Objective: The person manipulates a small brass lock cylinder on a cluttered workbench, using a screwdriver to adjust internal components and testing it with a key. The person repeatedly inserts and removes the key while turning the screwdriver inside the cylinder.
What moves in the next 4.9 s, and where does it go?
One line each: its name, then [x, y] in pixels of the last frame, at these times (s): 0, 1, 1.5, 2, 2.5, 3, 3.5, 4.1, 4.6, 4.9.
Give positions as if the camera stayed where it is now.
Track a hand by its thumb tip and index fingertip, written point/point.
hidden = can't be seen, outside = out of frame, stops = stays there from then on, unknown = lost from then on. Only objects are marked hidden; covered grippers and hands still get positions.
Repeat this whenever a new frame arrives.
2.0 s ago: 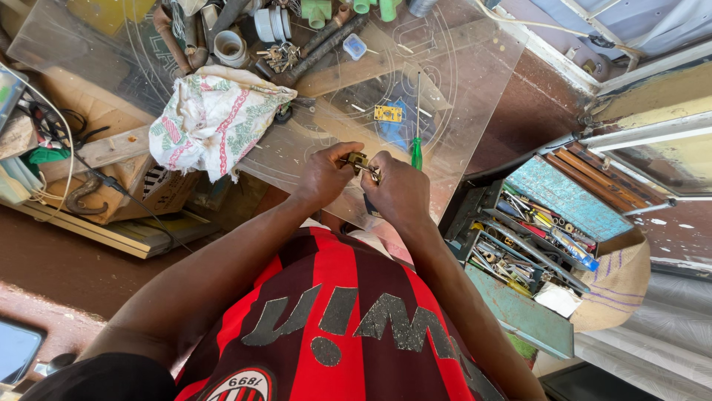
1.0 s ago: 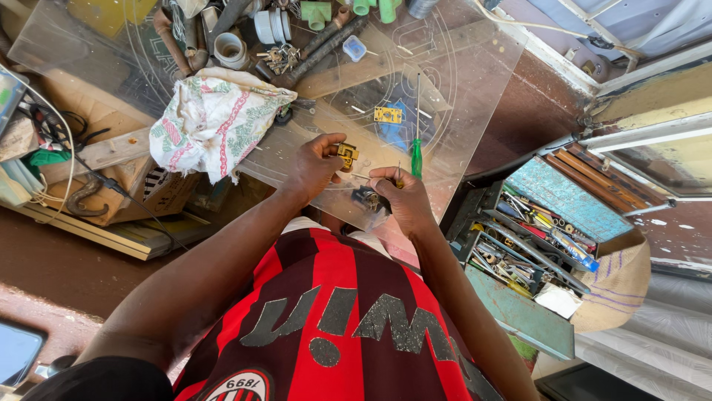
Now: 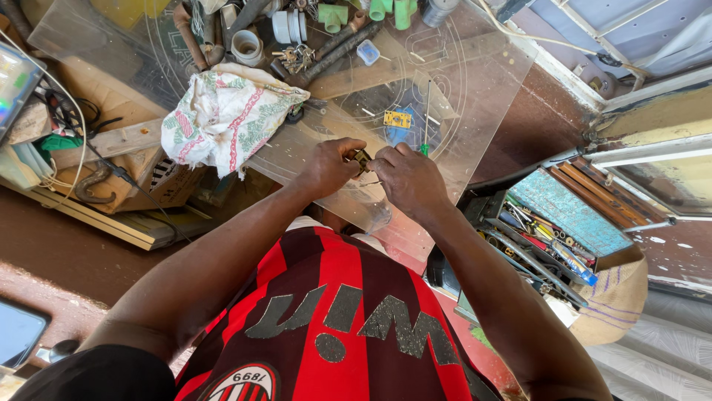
bunch of keys with black tag: [369, 170] [393, 182] [391, 177] [383, 180] [370, 188] [366, 189] [369, 192] stops
right hand: [380, 176]/[371, 166] [376, 185]/[391, 167] [391, 170]/[393, 165] [384, 167]/[391, 171] [373, 175]/[386, 185] [372, 174]/[378, 183] [380, 166]/[372, 186] [378, 165]/[369, 186] [382, 169]/[373, 187] [375, 178]/[382, 183]

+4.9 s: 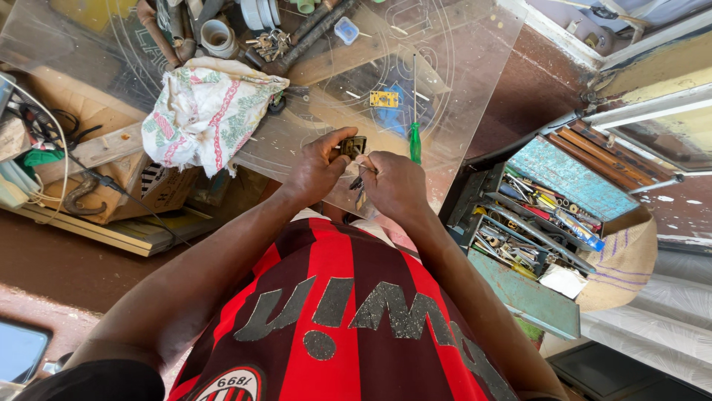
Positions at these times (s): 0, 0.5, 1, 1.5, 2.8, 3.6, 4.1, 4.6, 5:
right hand: [361, 167]/[370, 171] [373, 152]/[366, 172] [362, 159]/[374, 174] [370, 156]/[361, 175] [377, 156]/[369, 174] [367, 161]/[371, 175] [379, 158]/[369, 178] [375, 162]/[364, 181] [372, 159]/[361, 180]

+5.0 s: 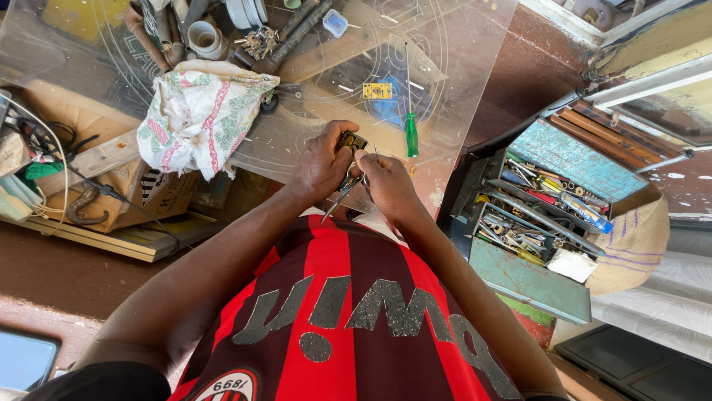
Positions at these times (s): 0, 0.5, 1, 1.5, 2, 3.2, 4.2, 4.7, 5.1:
small brass lock body: [352, 141] [349, 141] [357, 141] [354, 144] [343, 141] [313, 131] [322, 132] [325, 133] [329, 132]
bunch of keys with black tag: [349, 183] [346, 181] [361, 181] [360, 179] [353, 164] [327, 143] [333, 165] [336, 170] [334, 158]
left hand: [346, 146]/[351, 127] [344, 145]/[349, 128] [350, 152]/[356, 133] [351, 156]/[348, 142] [338, 148]/[343, 135] [307, 138]/[305, 123] [316, 137]/[318, 121] [315, 140]/[321, 124] [319, 137]/[325, 120]
right hand: [361, 153]/[352, 175] [354, 155]/[353, 176] [365, 152]/[377, 169] [368, 153]/[374, 170] [371, 132]/[352, 154] [337, 134]/[339, 121] [338, 138]/[344, 151] [338, 138]/[345, 152] [341, 144]/[350, 142]

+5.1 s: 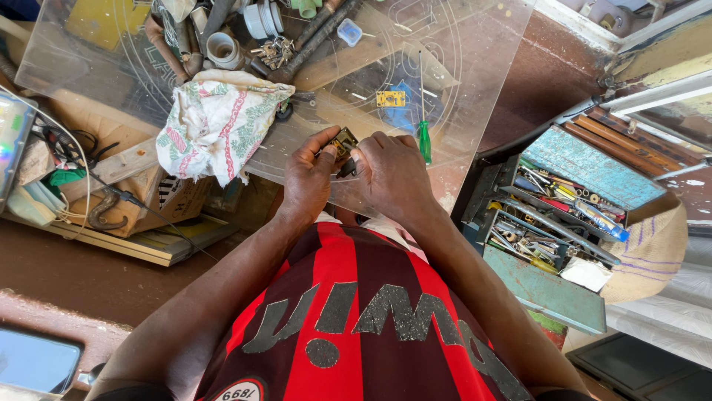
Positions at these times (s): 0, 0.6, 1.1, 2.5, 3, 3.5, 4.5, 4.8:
bunch of keys with black tag: [347, 169] [347, 173] [354, 184] [353, 175] [355, 175] [355, 178] [357, 179] [345, 187]
left hand: [333, 148]/[339, 131] [334, 149]/[342, 131] [336, 148]/[345, 131] [337, 143]/[345, 125] [339, 143]/[348, 127] [338, 145]/[348, 130] [342, 161]/[345, 132] [339, 158]/[344, 133]
right hand: [354, 156]/[363, 154] [357, 159]/[368, 163] [367, 153]/[363, 166] [364, 151]/[370, 162] [369, 152]/[372, 167] [369, 153]/[366, 165] [359, 159]/[363, 166] [347, 174]/[351, 177]

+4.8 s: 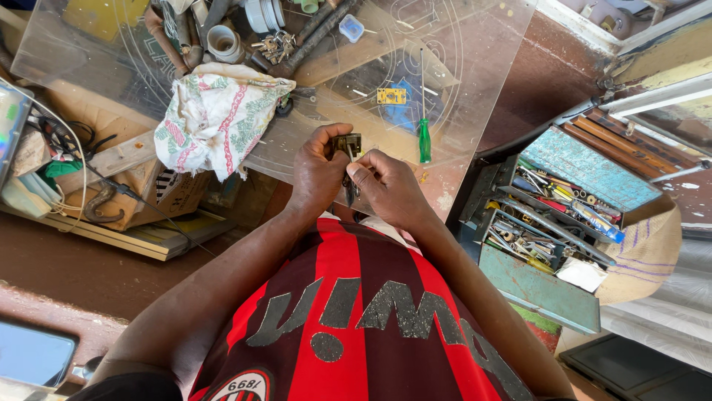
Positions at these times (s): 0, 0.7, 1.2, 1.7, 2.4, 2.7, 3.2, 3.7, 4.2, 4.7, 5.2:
small brass lock body: [348, 144] [350, 141] [354, 143] [354, 143] [355, 141] [358, 147] [346, 132] [356, 133] [364, 126] [375, 145] [386, 146]
bunch of keys with black tag: [349, 183] [355, 180] [363, 177] [363, 178] [362, 174] [370, 175] [393, 174] [489, 70] stops
left hand: [344, 154]/[348, 129] [344, 153]/[348, 126] [347, 159]/[351, 127] [345, 158]/[351, 127] [352, 152]/[353, 125] [353, 152]/[355, 136] [343, 136]/[345, 122] [352, 137]/[354, 122] [358, 131]/[357, 122] [367, 153]/[371, 139] [376, 154]/[379, 140]
right hand: [352, 169]/[355, 173] [371, 161]/[361, 172] [371, 158]/[364, 169] [378, 159]/[369, 169] [367, 163]/[365, 172] [370, 173]/[377, 178] [390, 176]/[397, 176] [506, 68]/[497, 70] [479, 68]/[487, 49] [395, 157]/[392, 143] [401, 162]/[401, 143]

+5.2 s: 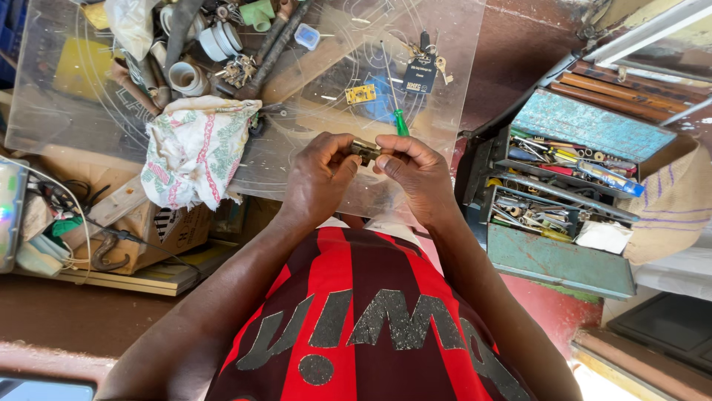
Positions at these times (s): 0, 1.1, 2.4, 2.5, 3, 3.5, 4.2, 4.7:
small brass lock body: [365, 149] [350, 118] [370, 142] [368, 142] [378, 145] [384, 144] [389, 132] [392, 141]
tiny brass lock piece: [417, 141] [417, 141] hidden hidden [432, 155] [446, 135] [440, 127] [426, 140]
left hand: [355, 159]/[356, 145] [346, 126]/[351, 115] [367, 150]/[369, 127] [364, 151]/[367, 128] [376, 152]/[378, 131] [382, 148]/[385, 130] [388, 142]/[390, 117] [381, 152]/[392, 122]
right hand: [383, 163]/[380, 143] [416, 142]/[415, 135] [426, 171]/[426, 163] [425, 171]/[426, 161] [419, 164]/[419, 160] [417, 155]/[417, 148] [423, 149]/[425, 139] [414, 155]/[411, 145]

